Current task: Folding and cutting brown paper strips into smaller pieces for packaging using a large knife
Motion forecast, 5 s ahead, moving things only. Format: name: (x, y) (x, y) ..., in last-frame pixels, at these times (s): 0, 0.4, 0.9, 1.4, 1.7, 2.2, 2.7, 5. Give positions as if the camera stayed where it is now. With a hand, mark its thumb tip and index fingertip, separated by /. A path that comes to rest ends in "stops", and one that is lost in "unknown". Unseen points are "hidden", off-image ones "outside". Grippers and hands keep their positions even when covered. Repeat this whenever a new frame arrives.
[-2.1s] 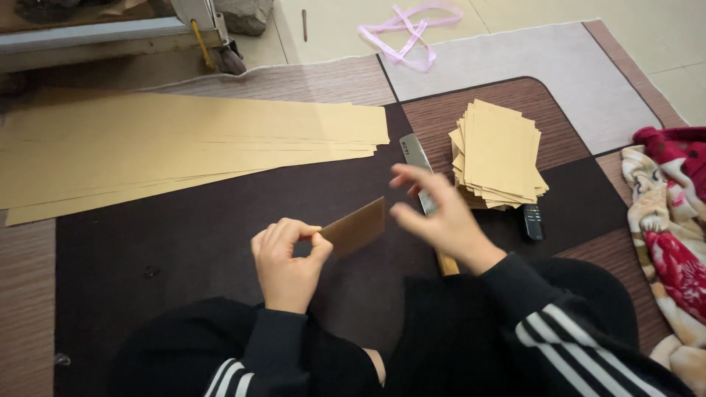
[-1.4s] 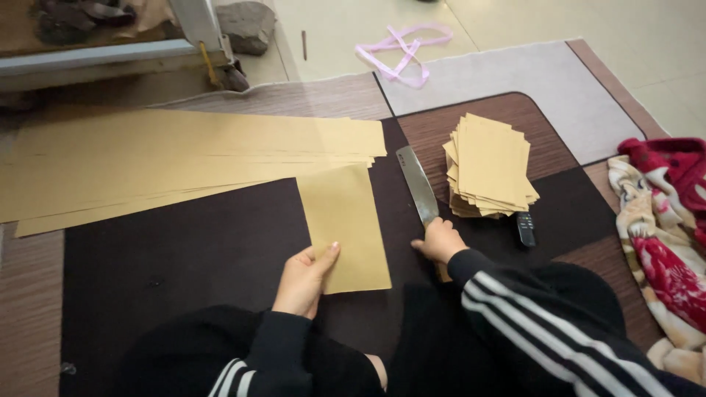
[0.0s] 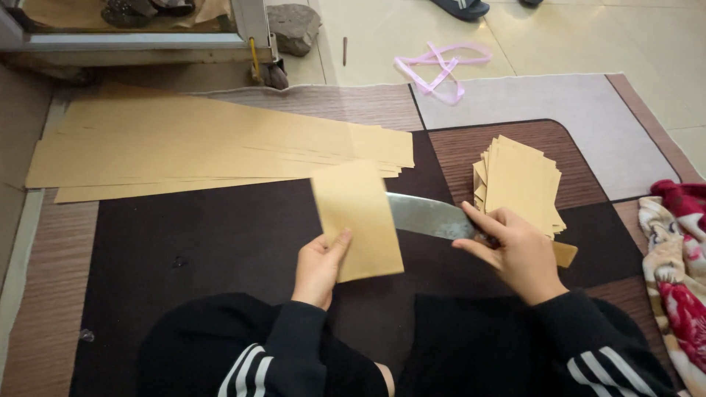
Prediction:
large knife with wooden handle: (461, 224) (457, 214) (462, 218) (499, 195) (470, 214) (452, 206) stops
small folded brown paper piece: (359, 221) (394, 220) (391, 218) (399, 231) (396, 225) (395, 221) (519, 163) (523, 180)
left hand: (344, 231)/(347, 237) (375, 248)/(381, 254) (369, 248)/(376, 261) (374, 261)/(383, 271) (369, 254)/(375, 263) (373, 256)/(385, 262) (386, 259)/(391, 260) (399, 297)/(392, 297)
right hand: (457, 243)/(460, 205) (455, 232)/(464, 200) (453, 230)/(466, 203) (494, 207)/(512, 201) (465, 230)/(477, 221) (417, 249)/(414, 257) (538, 191)/(538, 193) (406, 156)/(409, 148)

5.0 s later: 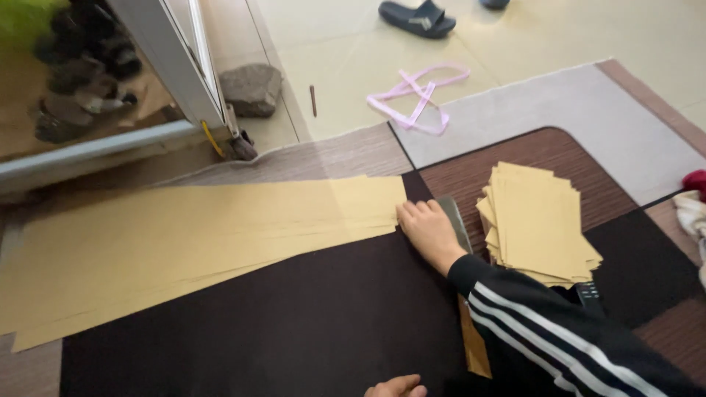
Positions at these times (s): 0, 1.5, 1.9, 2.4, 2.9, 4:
long brown paper strip: (221, 237) (223, 215) (223, 251) (322, 374) outside outside
left hand: (424, 389)/(416, 383) outside/(411, 387) (331, 337)/(349, 324) (319, 365)/(309, 346) (364, 393)/(377, 349) (372, 392)/(367, 355)
right hand: (400, 217)/(402, 208) (406, 228)/(407, 226) (395, 319)/(390, 314) outside (467, 324)/(463, 311) (412, 383)/(408, 375)

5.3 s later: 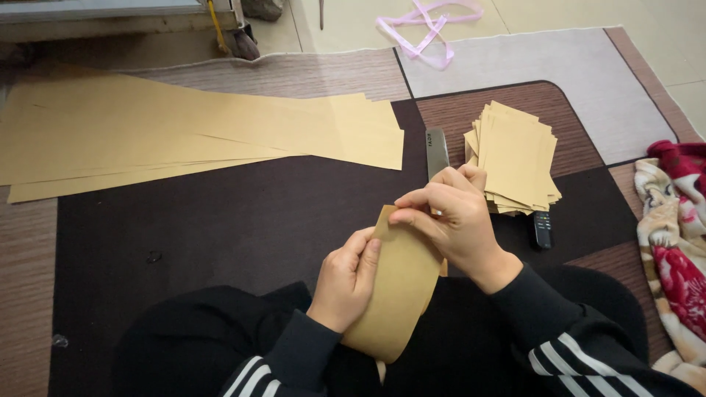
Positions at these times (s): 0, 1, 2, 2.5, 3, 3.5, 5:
long brown paper strip: (399, 285) (399, 289) (399, 290) (425, 242) (451, 212) (411, 195) (377, 246)
left hand: (376, 245)/(386, 234) (376, 242)/(387, 230) (376, 245)/(388, 230) (371, 262)/(368, 261) (333, 259)/(327, 260) (267, 214)/(277, 216) (343, 230)/(345, 227)
right hand: (389, 221)/(399, 209) (390, 216)/(399, 208) (387, 220)/(394, 213) (509, 143)/(513, 140) (583, 121)/(582, 119) (547, 120)/(546, 124) (364, 226)/(357, 217)

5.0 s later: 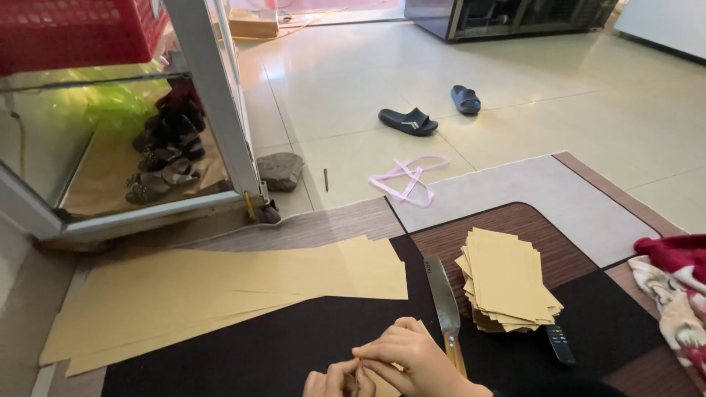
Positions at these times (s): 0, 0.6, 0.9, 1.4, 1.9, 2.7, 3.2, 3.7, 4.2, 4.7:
large knife with wooden handle: (449, 322) (449, 322) (449, 322) (449, 322) (455, 317) (438, 295) (435, 325) (425, 317) (444, 301) (484, 278)
long brown paper strip: (386, 384) (409, 324) (403, 328) (370, 352) (354, 348) (344, 367) (348, 370) (372, 366) (389, 367) (396, 382)
left hand: (357, 370)/(358, 367) (322, 369)/(321, 371) (406, 390)/(354, 328) (354, 362)/(360, 353) (338, 347)/(351, 345) (313, 348)/(329, 343) (317, 352)/(325, 348) (347, 361)/(358, 350) (358, 366)/(374, 383) (364, 373)/(381, 392)
right hand: (366, 365)/(359, 356) (431, 293)/(431, 285) (429, 300)/(428, 290) (440, 290)/(434, 282) (448, 354)/(463, 329) (461, 334)/(468, 298) (449, 348)/(445, 307) (442, 343)/(440, 304) (453, 323)/(463, 291) (491, 299)/(504, 279)

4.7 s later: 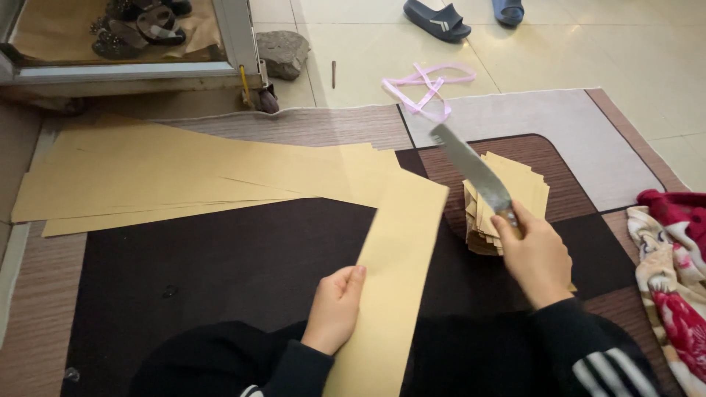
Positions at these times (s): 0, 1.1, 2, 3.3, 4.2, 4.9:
large knife with wooden handle: (498, 200) (445, 230) stops
long brown paper strip: (390, 281) (397, 260) (379, 254) (400, 273) (407, 251) (379, 246)
brown paper strip: hidden (365, 281) (380, 302) stops
left hand: (360, 270)/(373, 288) (354, 276)/(337, 264) (360, 273)/(332, 229) (373, 271)/(378, 264) (379, 279)/(372, 275) (317, 247)/(319, 254)
right hand: (498, 221)/(514, 204) (433, 234)/(422, 238) (412, 254)/(411, 221) (428, 233)/(419, 225) (449, 215)/(445, 209) (439, 225)/(438, 219)

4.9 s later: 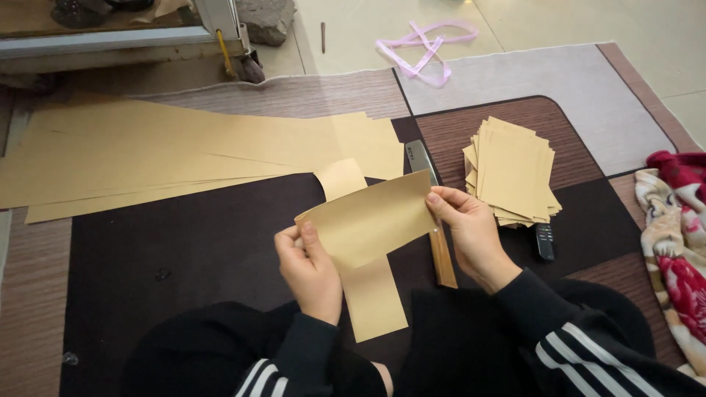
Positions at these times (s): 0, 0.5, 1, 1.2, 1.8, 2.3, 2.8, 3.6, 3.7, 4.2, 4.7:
large knife with wooden handle: (435, 221) (435, 221) (435, 221) (435, 221) (435, 221) (435, 221) (435, 221) (435, 221) (435, 221) (430, 212) (472, 161)
long brown paper strip: (370, 222) (370, 225) (357, 236) (352, 248) (396, 291) (384, 282) (367, 274) (380, 240) (380, 231) (370, 239) (358, 225)
left hand: (304, 225)/(307, 232) (305, 224)/(308, 219) (277, 222)/(288, 229) (287, 217)/(290, 216) (370, 250)/(368, 244) (373, 257)/(373, 257) (357, 254)/(361, 249) (324, 245)/(326, 219) (357, 248)/(339, 216) (346, 238)/(352, 238) (328, 225)/(342, 227)
right hand: (433, 197)/(431, 191) (428, 195)/(427, 189) (412, 211)/(408, 207) (415, 212)/(414, 205) (389, 251)/(383, 251) (391, 254)/(389, 251) (406, 234)/(405, 223) (419, 217)/(416, 216) (417, 209)/(414, 212) (415, 247)/(443, 233) (473, 208)/(487, 180)

